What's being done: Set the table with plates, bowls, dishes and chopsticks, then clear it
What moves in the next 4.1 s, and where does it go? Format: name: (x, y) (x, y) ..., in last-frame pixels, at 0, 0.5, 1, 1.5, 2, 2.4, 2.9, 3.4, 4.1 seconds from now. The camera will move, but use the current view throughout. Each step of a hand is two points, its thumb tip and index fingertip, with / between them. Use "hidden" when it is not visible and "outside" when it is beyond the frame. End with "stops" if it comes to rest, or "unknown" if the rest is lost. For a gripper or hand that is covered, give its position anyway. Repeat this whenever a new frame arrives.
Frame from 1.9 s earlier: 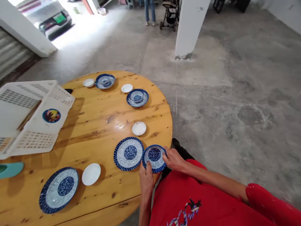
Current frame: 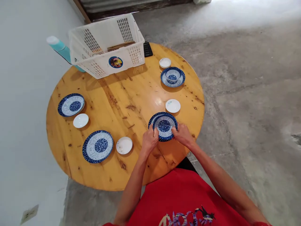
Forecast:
blue-and-white patterned bowl stack: (164, 126) (162, 124) (162, 125) (169, 129) (207, 127) (244, 113) (236, 88) (200, 64) (173, 70)
blue-and-white patterned bowl: (163, 126) (163, 127) (162, 128) (169, 131) hidden hidden hidden hidden hidden
left hand: (155, 129)/(156, 127) (155, 128)/(151, 122) (155, 127)/(151, 125) (162, 127)/(161, 124) (201, 124)/(198, 122) (242, 111)/(235, 109) (232, 86)/(225, 87) (196, 65)/(190, 69) (173, 73)/(171, 76)
right hand: (174, 128)/(172, 130) (171, 123)/(170, 115) (170, 122)/(169, 119) (176, 128)/(173, 128) (215, 126)/(208, 124) (252, 112)/(241, 113) (239, 87)/(237, 91) (203, 62)/(203, 65) (178, 64)/(170, 67)

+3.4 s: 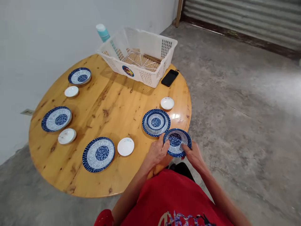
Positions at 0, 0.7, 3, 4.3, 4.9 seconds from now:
blue-and-white patterned bowl stack: (177, 142) (156, 119) (186, 127) (195, 49) (143, 39)
blue-and-white patterned bowl: (156, 121) (156, 121) (184, 130) hidden hidden
left hand: (168, 141)/(167, 135) (149, 123)/(149, 122) (178, 125)/(175, 120) unknown
right hand: (181, 144)/(181, 146) (165, 119)/(161, 113) (194, 127)/(186, 121) (198, 47)/(192, 53) (148, 41)/(145, 43)

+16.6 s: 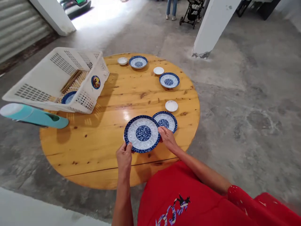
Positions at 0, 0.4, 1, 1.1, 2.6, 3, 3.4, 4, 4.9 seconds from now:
blue-and-white patterned plate: (142, 134) (168, 123) (167, 120) (167, 120) (173, 124) (179, 134) (193, 145) (237, 105) (216, 73)
blue-and-white patterned plate: (166, 122) hidden hidden hidden (167, 133) (170, 140) hidden hidden hidden
right hand: (159, 129)/(158, 134) (179, 125)/(178, 126) (177, 121)/(179, 123) (176, 121)/(178, 122) (176, 124)/(176, 127) (182, 134)/(182, 137) (193, 144)/(195, 147) (230, 112)/(230, 117) (217, 78)/(218, 82)

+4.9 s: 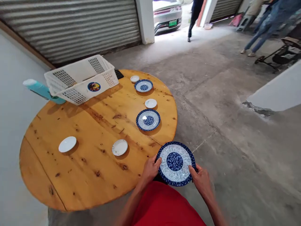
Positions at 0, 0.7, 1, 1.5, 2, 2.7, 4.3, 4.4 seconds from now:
blue-and-white patterned plate: (175, 163) (154, 122) (150, 117) (147, 120) (147, 120) (156, 127) (185, 84) (180, 80)
blue-and-white patterned plate: (148, 119) (148, 119) (148, 120) (148, 120) (147, 121) (156, 128) hidden hidden
left hand: (161, 159)/(163, 164) (144, 127)/(144, 131) (141, 124)/(143, 127) (139, 126)/(138, 130) (138, 125)/(136, 129) (146, 130)/(148, 132) (177, 87)/(178, 89) (172, 84)/(174, 86)
right hand: (189, 166)/(191, 174) (164, 118)/(169, 121) (158, 112)/(162, 114) (155, 113)/(158, 114) (154, 114)/(157, 114) (164, 123)/(167, 124) (190, 81)/(193, 84) (185, 77)/(189, 79)

